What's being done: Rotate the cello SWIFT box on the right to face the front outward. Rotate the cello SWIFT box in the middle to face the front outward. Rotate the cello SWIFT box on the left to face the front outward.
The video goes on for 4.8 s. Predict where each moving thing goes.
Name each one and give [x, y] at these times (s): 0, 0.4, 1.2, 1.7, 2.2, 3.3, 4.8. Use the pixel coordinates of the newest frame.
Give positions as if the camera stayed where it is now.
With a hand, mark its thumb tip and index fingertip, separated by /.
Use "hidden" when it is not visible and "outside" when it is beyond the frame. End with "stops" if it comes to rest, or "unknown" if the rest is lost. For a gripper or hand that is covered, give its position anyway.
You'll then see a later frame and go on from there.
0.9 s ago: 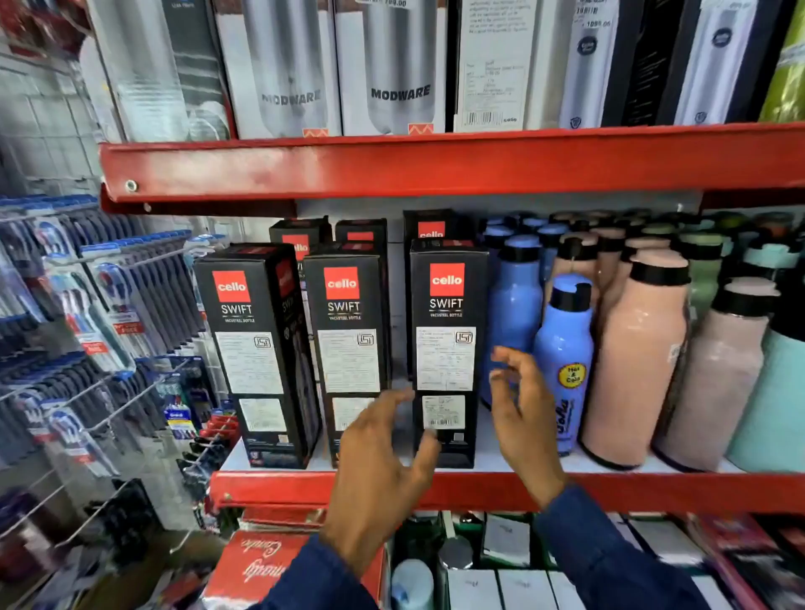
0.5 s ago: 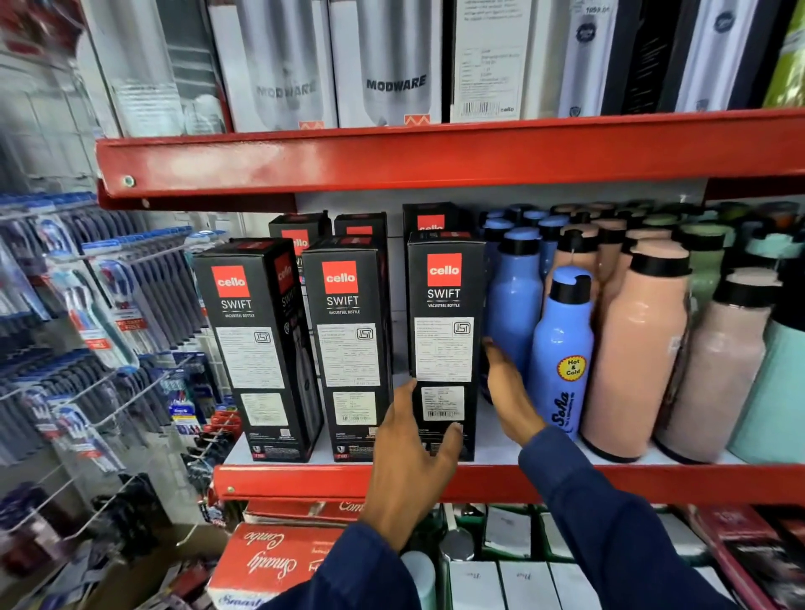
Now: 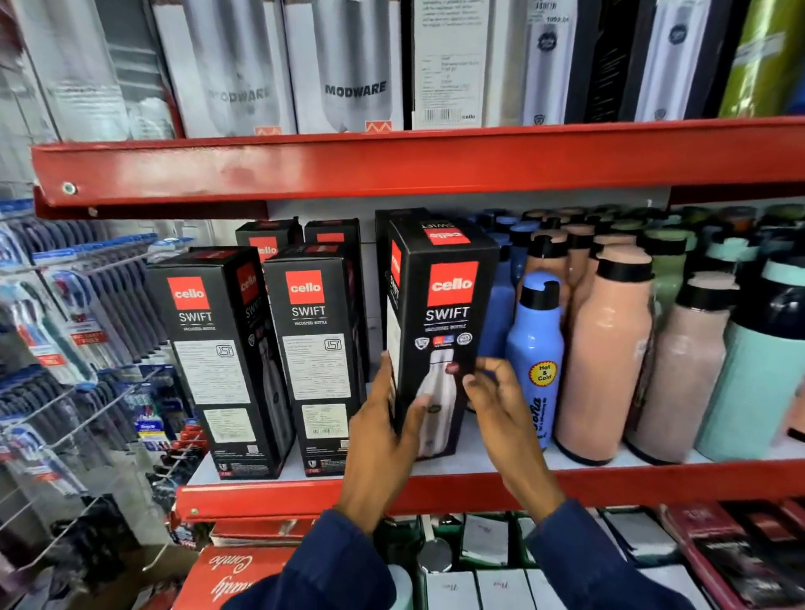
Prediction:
black cello SWIFT bottle box: [436, 337] [421, 359] stops
black cello SWIFT bottle box: [320, 361] [320, 361] [320, 361] [316, 358] [287, 355] [308, 364] [327, 361]
left hand: [429, 393]/[389, 345] [412, 399]/[395, 371] [318, 425]/[295, 392] [322, 394]/[304, 367] [306, 428]/[263, 370] [283, 410]/[275, 373] [193, 406]/[211, 358]
right hand: [465, 379]/[465, 368] [455, 397]/[456, 375] [406, 437]/[395, 415] [353, 417]/[354, 379] [367, 420]/[366, 380] [337, 419]/[340, 384] [234, 410]/[251, 375]

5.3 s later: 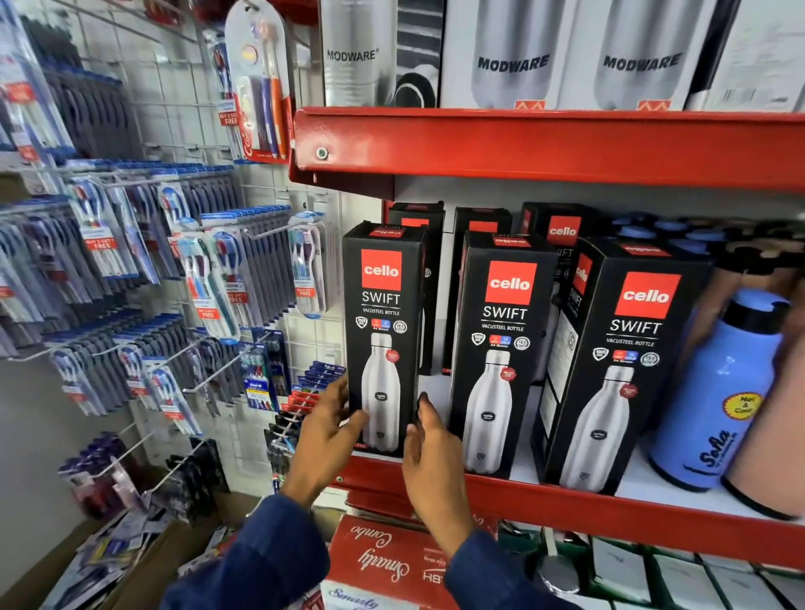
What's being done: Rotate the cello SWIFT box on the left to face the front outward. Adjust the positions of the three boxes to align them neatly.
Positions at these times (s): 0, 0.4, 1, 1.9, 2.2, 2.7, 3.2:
left hand: [362, 415]/[359, 378] [363, 429]/[351, 402] [346, 436]/[335, 404] [470, 452]/[448, 410] [468, 457]/[445, 415] [569, 478]/[551, 437] [584, 474]/[559, 426]
right hand: [411, 423]/[419, 388] [412, 445]/[412, 408] [445, 471]/[442, 432] [522, 482]/[523, 437] [525, 479]/[517, 443] [665, 474]/[654, 446] [641, 478]/[629, 434]

